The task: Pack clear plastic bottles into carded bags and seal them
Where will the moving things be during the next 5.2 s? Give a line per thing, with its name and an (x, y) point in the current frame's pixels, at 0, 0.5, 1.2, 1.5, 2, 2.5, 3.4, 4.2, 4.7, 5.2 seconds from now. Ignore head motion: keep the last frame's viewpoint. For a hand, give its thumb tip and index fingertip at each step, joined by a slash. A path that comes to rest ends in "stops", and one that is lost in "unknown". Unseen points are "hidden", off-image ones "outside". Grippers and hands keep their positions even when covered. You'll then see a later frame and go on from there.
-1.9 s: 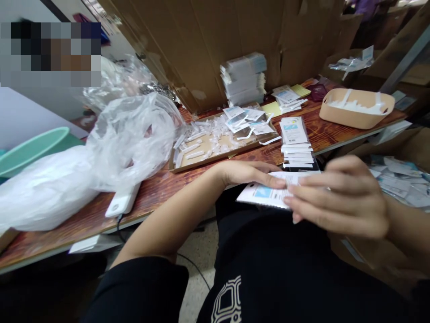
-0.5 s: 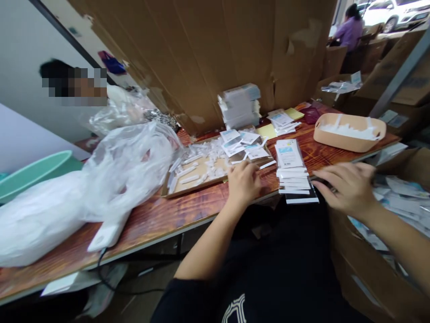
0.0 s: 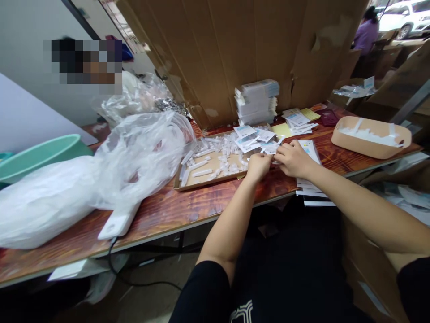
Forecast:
clear bag with blue-white card: (270, 150) (287, 193) (309, 274) (305, 278) (284, 200) (279, 195) (282, 186) (283, 186) (282, 186) (286, 197)
white adhesive backing strip: (289, 158) (299, 146) (285, 209) (277, 217) (287, 208) (281, 228) (283, 217) (358, 126) hidden hidden
left hand: (271, 155)/(272, 161) (292, 178)/(277, 165) (288, 243)/(287, 246) (286, 250)/(279, 259) (261, 200)/(266, 192) (272, 214)/(266, 220) (279, 210)/(276, 214) (270, 209)/(271, 206) (273, 214)/(282, 210) (274, 220)/(277, 222)
right hand: (280, 160)/(277, 161) (297, 177)/(300, 167) (293, 233)/(297, 219) (286, 236)/(291, 229) (296, 200)/(292, 205) (298, 215)/(287, 220) (292, 222)/(298, 224) (355, 134)/(358, 139) (309, 201)/(297, 201) (305, 218)/(304, 219)

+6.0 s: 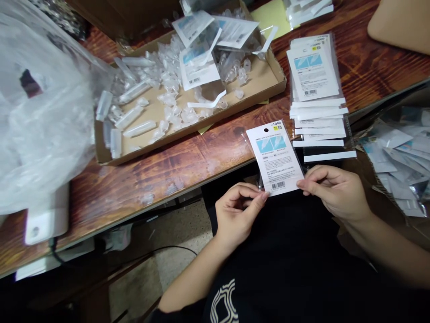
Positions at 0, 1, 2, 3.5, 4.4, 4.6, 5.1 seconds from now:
clear bag with blue-white card: (275, 159) (279, 176) hidden hidden hidden hidden hidden
clear bag with blue-white card: (237, 32) (237, 32) (237, 32) (237, 32) (237, 32) (237, 32) outside
white adhesive backing strip: (269, 39) (269, 39) hidden hidden hidden hidden outside
left hand: (268, 195)/(260, 201) (296, 221)/(270, 221) unknown
right hand: (296, 184)/(306, 189) (304, 185)/(295, 179) unknown

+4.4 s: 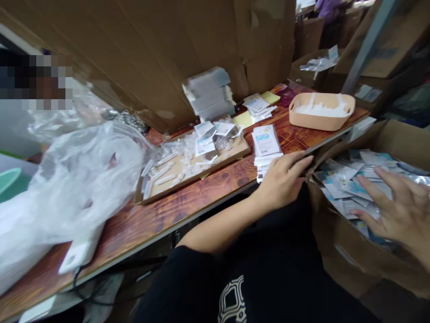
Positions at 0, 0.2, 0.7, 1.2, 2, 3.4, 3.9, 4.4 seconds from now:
clear bag with blue-white card: (224, 129) (224, 129) (216, 112) (211, 141) (232, 169) stops
white adhesive backing strip: hidden hidden (204, 92) hidden hidden hidden (278, 89) hidden
left hand: (301, 176)/(313, 162) (260, 178)/(262, 175) (209, 186)/(212, 185) (196, 175)/(211, 181) (233, 193)/(236, 198) (236, 192)/(239, 197) (224, 191)/(227, 191) (222, 192)/(223, 192)
right hand: (338, 199)/(344, 172) (270, 150)/(269, 140) (216, 97)/(223, 95) (194, 126)/(212, 125) (237, 197)/(241, 198) (242, 195)/(245, 199) (285, 77)/(296, 79) (271, 148)/(266, 134)

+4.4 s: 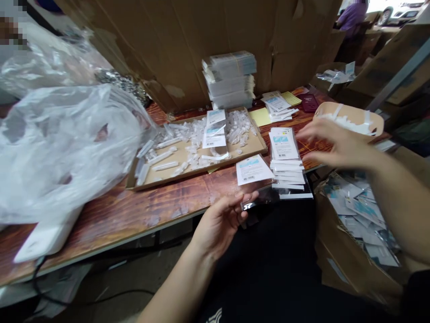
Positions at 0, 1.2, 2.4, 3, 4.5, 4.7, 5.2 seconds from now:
clear bag with blue-white card: (255, 173) (272, 296) (273, 214) (250, 199) (233, 195) stops
left hand: (244, 195)/(246, 196) (254, 257)/(246, 251) (250, 209)/(244, 203) (241, 226)/(240, 224) (232, 222)/(227, 227) (233, 222)/(226, 229) (233, 218)/(224, 231)
right hand: (303, 154)/(299, 138) (261, 253)/(258, 248) (273, 199)/(265, 199) (264, 220)/(264, 219) (252, 210)/(257, 211) (250, 209)/(257, 210) (245, 220)/(245, 217)

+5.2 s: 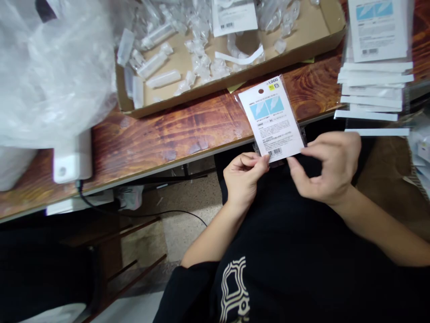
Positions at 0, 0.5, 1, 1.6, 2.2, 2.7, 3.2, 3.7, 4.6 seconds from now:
clear bag with blue-white card: (272, 121) (272, 122) (326, 159) (396, 267) outside hidden hidden hidden hidden
clear bag with blue-white card: (234, 20) (234, 20) (234, 20) (234, 20) (234, 20) (234, 20) (234, 20) outside (353, 237)
white adhesive backing strip: (241, 60) (241, 60) (241, 60) (241, 60) hidden hidden hidden hidden (342, 162)
left hand: (273, 155)/(256, 170) (276, 155)/(258, 167) (323, 187)/(282, 135) (381, 249)/(350, 212) outside unknown
right hand: (288, 159)/(294, 155) (283, 151)/(274, 140) (343, 160)/(333, 151) unknown

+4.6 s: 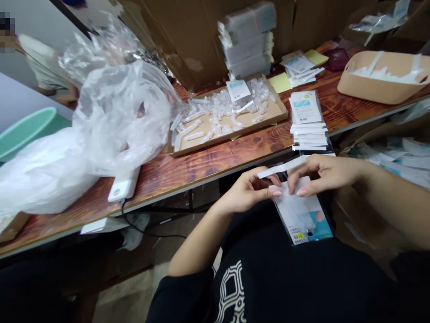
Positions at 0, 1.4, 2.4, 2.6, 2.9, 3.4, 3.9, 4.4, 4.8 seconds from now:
clear bag with blue-white card: (302, 213) (277, 150) (267, 147) (269, 146) (269, 145) (269, 146) (270, 144) stops
white adhesive backing strip: (282, 167) (282, 92) (277, 173) (270, 177) (280, 164) (308, 127) hidden hidden hidden
left hand: (285, 196)/(276, 188) (263, 123)/(251, 122) (267, 165)/(261, 173) (271, 166)/(264, 174) (269, 169)/(268, 173) (264, 163)/(262, 168) (261, 160)/(265, 162) (264, 168)/(267, 167) (260, 171)/(269, 165)
right hand: (299, 195)/(293, 195) (278, 117)/(271, 115) (285, 161)/(275, 164) (272, 177)/(273, 176) (274, 175)/(274, 177) (316, 114)/(321, 115) (382, 45)/(417, 41) (297, 152)/(288, 152) (286, 162)/(280, 158)

